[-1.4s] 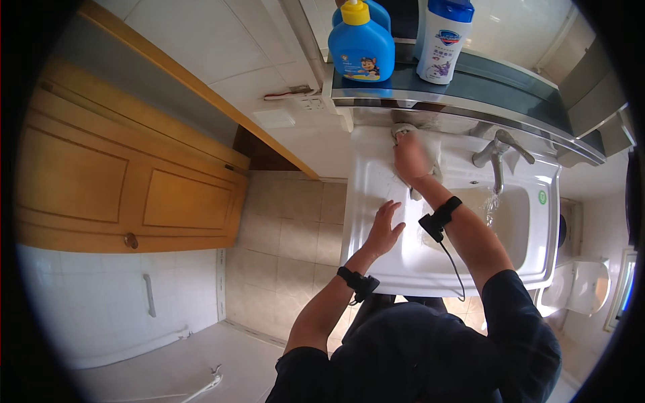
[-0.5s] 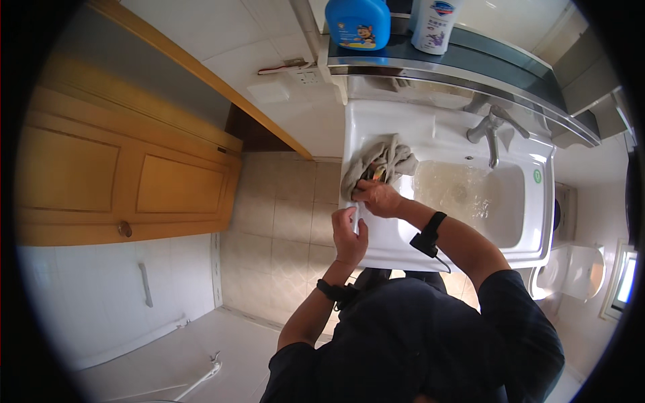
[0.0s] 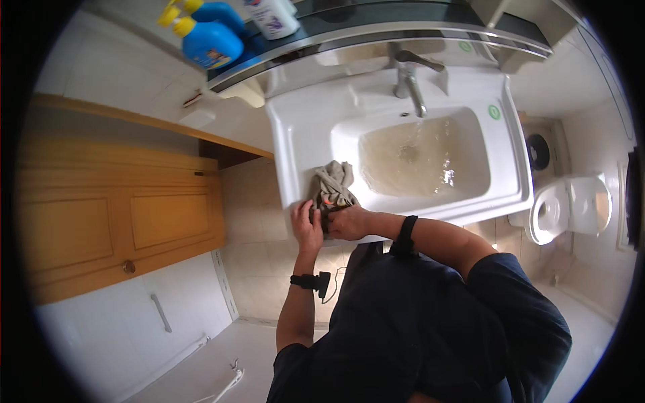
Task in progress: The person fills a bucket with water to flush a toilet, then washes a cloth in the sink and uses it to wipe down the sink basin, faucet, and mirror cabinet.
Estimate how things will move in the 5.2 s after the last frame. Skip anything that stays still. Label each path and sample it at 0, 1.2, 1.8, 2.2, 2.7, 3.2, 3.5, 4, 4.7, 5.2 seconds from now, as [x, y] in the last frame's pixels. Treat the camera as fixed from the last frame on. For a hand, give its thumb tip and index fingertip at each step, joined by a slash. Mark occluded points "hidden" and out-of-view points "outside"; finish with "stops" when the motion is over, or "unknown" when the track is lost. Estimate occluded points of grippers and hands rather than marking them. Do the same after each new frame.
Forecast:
gray cleaning cloth: [333, 187] [460, 185] [428, 169] stops
left hand: [317, 208]/[311, 200] [318, 208]/[316, 200] [332, 208]/[328, 205] [327, 206]/[325, 205] [324, 206]/[322, 204] unknown
right hand: [334, 234]/[336, 232] [434, 214]/[436, 209] [390, 202]/[388, 194] [383, 214]/[386, 212] [379, 234]/[378, 216] [413, 234]/[416, 232] [405, 232]/[406, 228] [390, 219]/[392, 217] [483, 246]/[482, 245] [561, 199]/[561, 197]

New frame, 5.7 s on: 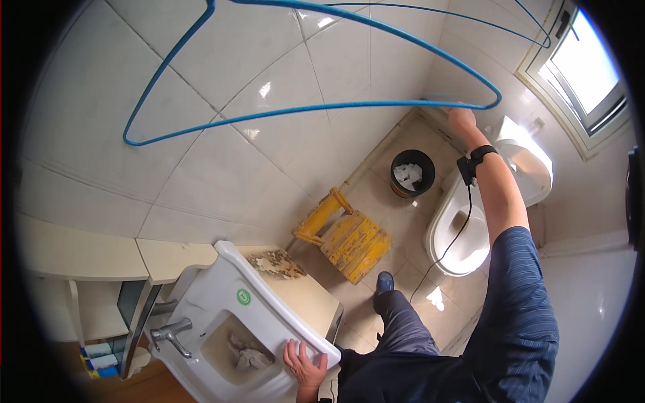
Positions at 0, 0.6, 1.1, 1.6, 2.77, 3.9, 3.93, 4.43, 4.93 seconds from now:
gray cleaning cloth: [249, 356] [249, 356] [249, 356] [249, 356] [220, 360] [218, 303] [218, 303] [218, 305] [207, 316]
left hand: [325, 352]/[302, 341] [317, 352]/[301, 340] [319, 347]/[304, 335] [298, 379]/[282, 374] [233, 393]/[224, 392] stops
right hand: [446, 113]/[446, 111] [462, 87]/[463, 73] [444, 138]/[447, 127] [425, 261]/[419, 246] [216, 355]/[211, 342] [203, 312]/[199, 308] [202, 313]/[199, 309] [204, 312]/[202, 306] [192, 312]/[194, 303]

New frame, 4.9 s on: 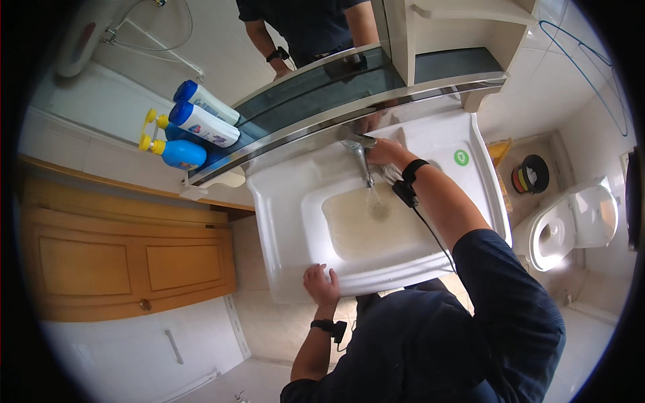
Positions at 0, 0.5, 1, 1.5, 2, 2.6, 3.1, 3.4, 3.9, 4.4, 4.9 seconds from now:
gray cleaning cloth: [381, 164] [400, 179] [390, 178] [358, 176] [355, 186] [349, 200] [341, 203] [358, 206] [343, 159] [340, 175] [346, 158]
left hand: [330, 269]/[324, 264] [337, 269]/[331, 263] [337, 270]/[332, 264] [328, 274]/[322, 264] [303, 277]/[294, 268] stops
right hand: [366, 153]/[367, 147] [393, 156]/[390, 148] [391, 159]/[389, 147] [349, 184]/[355, 167] [341, 163]/[353, 156] [341, 187]/[339, 177] [339, 180]/[338, 173] [363, 215]/[364, 196] [343, 173]/[336, 154] [341, 174]/[339, 158] [343, 157]/[352, 147]

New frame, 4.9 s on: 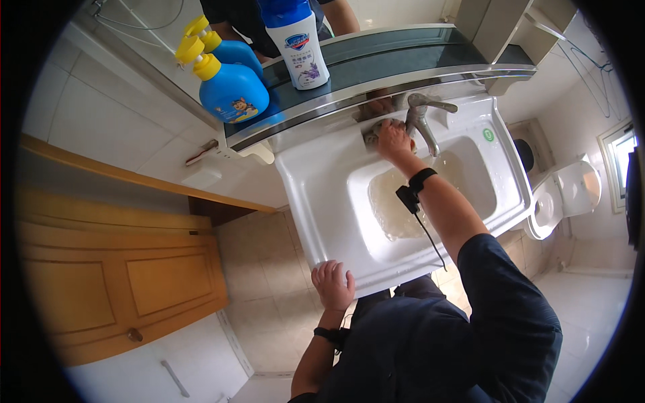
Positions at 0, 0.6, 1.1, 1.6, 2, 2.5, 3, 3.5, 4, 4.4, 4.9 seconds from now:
gray cleaning cloth: [381, 136] [382, 141] [398, 118] [387, 117] [460, 134] [418, 145] [440, 194] [449, 138] [434, 155] [427, 150] [431, 133]
left hand: [348, 271]/[342, 263] [348, 271]/[342, 263] [345, 271]/[339, 263] [345, 269]/[339, 263] [345, 269]/[339, 264] [345, 269]/[339, 263] [347, 270]/[341, 265] [344, 269]/[339, 265] [337, 272]/[336, 269] [335, 272]/[334, 269] [332, 273]/[330, 271]
right hand: [379, 134]/[388, 125] [389, 148]/[382, 136] [401, 108]/[403, 95] [401, 109]/[393, 96] [468, 118]/[464, 109] [424, 147]/[423, 126] [446, 191]/[444, 172] [456, 134]/[448, 116] [432, 143]/[426, 134] [419, 135]/[411, 128] [437, 135]/[434, 127]

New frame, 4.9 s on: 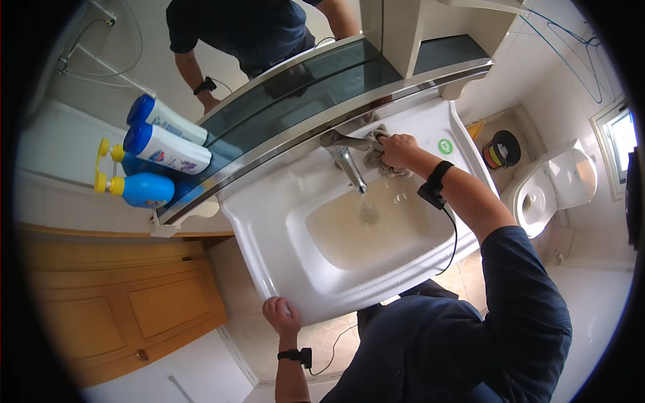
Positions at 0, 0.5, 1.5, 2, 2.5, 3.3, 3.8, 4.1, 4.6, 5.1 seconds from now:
gray cleaning cloth: [381, 152] [359, 200] [376, 145] [337, 209] [318, 190] [240, 207] [270, 258] [278, 244] [277, 258] [307, 286]
left hand: [288, 301]/[287, 299] [290, 300]/[288, 298] [293, 299]/[291, 297] [293, 299]/[290, 296] [297, 298]/[293, 296] [301, 298]/[295, 296] [298, 297]/[286, 291] [297, 297]/[281, 290] [276, 302]/[260, 297] [273, 299]/[262, 294]
right hand: [387, 154]/[385, 144] [368, 208]/[353, 197] [374, 163]/[368, 146] [343, 205]/[341, 187] [314, 192]/[311, 178] [246, 209]/[232, 201] [280, 256]/[265, 249] [275, 236]/[263, 225] [284, 272]/[276, 266] [311, 308]/[305, 308]

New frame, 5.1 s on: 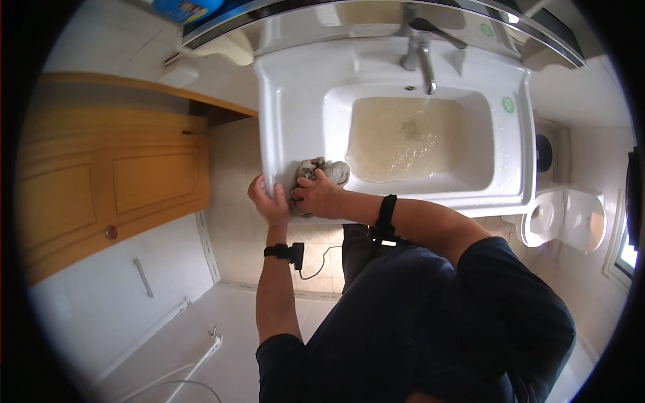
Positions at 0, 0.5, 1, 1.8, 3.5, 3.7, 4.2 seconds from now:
gray cleaning cloth: [319, 178] [458, 195] [481, 170] [505, 103] [512, 162] [510, 135] [506, 115]
right hand: [314, 205]/[306, 203] [459, 209]/[451, 198] [480, 178]/[484, 169] [515, 117]/[521, 114] [515, 164]/[522, 159] [519, 135]/[521, 131] [516, 105]/[517, 104]

